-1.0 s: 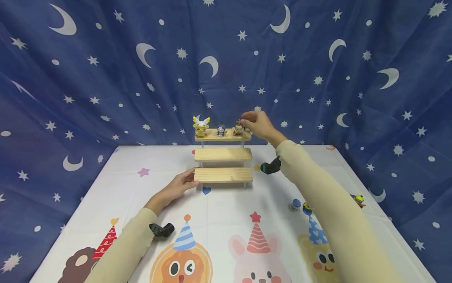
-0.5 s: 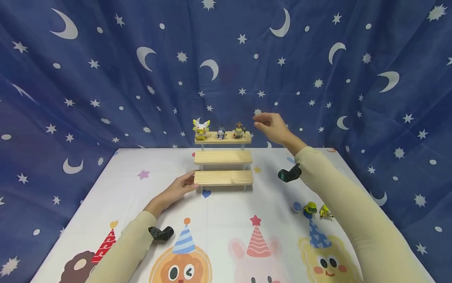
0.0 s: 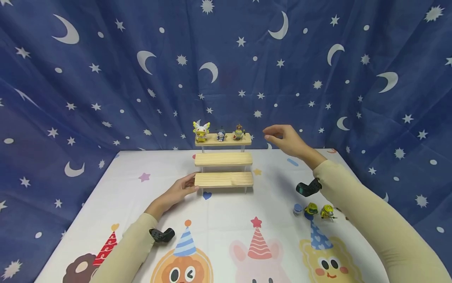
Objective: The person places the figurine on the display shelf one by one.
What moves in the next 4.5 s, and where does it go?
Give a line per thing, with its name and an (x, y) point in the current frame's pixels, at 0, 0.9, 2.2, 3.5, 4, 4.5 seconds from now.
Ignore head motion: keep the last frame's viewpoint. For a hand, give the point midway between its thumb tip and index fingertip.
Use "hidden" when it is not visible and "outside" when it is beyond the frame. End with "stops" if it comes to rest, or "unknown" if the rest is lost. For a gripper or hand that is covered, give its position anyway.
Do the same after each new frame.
right hand: (263, 134) (280, 159) (333, 176) (364, 197) (358, 200) (359, 196)

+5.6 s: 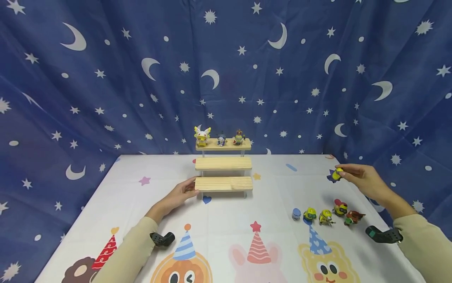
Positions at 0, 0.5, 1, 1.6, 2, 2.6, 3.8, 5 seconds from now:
yellow figurine with purple cape: (335, 175) (302, 171) (275, 167) (252, 160) (231, 156) (206, 156) (201, 159) (201, 159)
right hand: (336, 170) (303, 166) (275, 163) (252, 156) (230, 151) (204, 152) (198, 155) (209, 151)

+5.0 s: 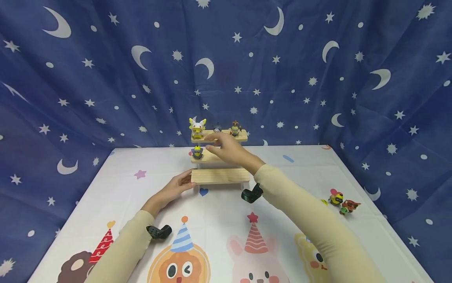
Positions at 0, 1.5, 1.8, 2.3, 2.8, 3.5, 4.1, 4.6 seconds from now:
small light blue figurine: (293, 204) (293, 204) (293, 204) (293, 204) (293, 203) (286, 196) (273, 182) (260, 170)
right hand: (205, 144) (261, 165) (272, 174) (284, 196) (289, 202) (284, 192) (271, 180) (258, 168)

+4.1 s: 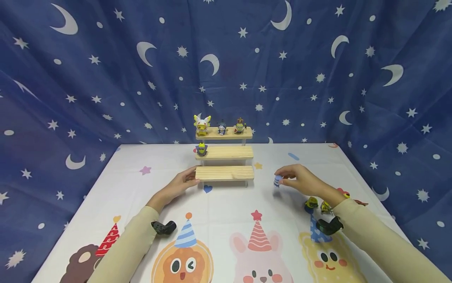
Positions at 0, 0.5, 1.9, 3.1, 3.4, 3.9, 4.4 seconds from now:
small light blue figurine: (278, 181) (264, 169) (230, 151) (220, 149) stops
right hand: (276, 179) (262, 167) (227, 148) (217, 146) (219, 145) (229, 145) (243, 151)

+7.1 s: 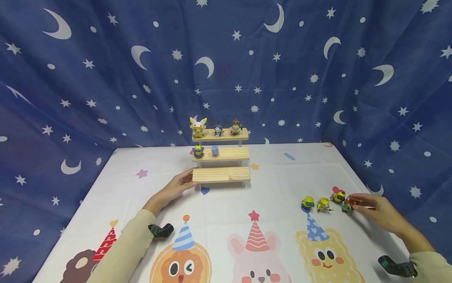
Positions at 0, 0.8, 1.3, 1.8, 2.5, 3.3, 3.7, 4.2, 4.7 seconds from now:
orange fox figurine in green shirt: (350, 204) (351, 188) (319, 174) (294, 159) (268, 153) (245, 147) (238, 145) (234, 145) (234, 145)
right hand: (349, 201) (352, 184) (321, 169) (294, 157) (268, 149) (246, 142) (238, 141) (233, 141) (232, 141)

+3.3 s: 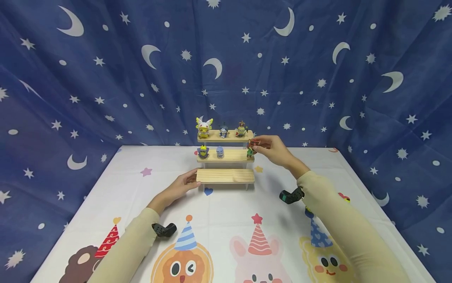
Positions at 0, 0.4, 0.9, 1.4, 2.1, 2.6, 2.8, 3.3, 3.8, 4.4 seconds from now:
orange fox figurine in green shirt: (251, 149) (244, 147) stops
right hand: (251, 144) (243, 142) (239, 143) (238, 143) (245, 141) (262, 146) (269, 151) (288, 163) (308, 177) (334, 185)

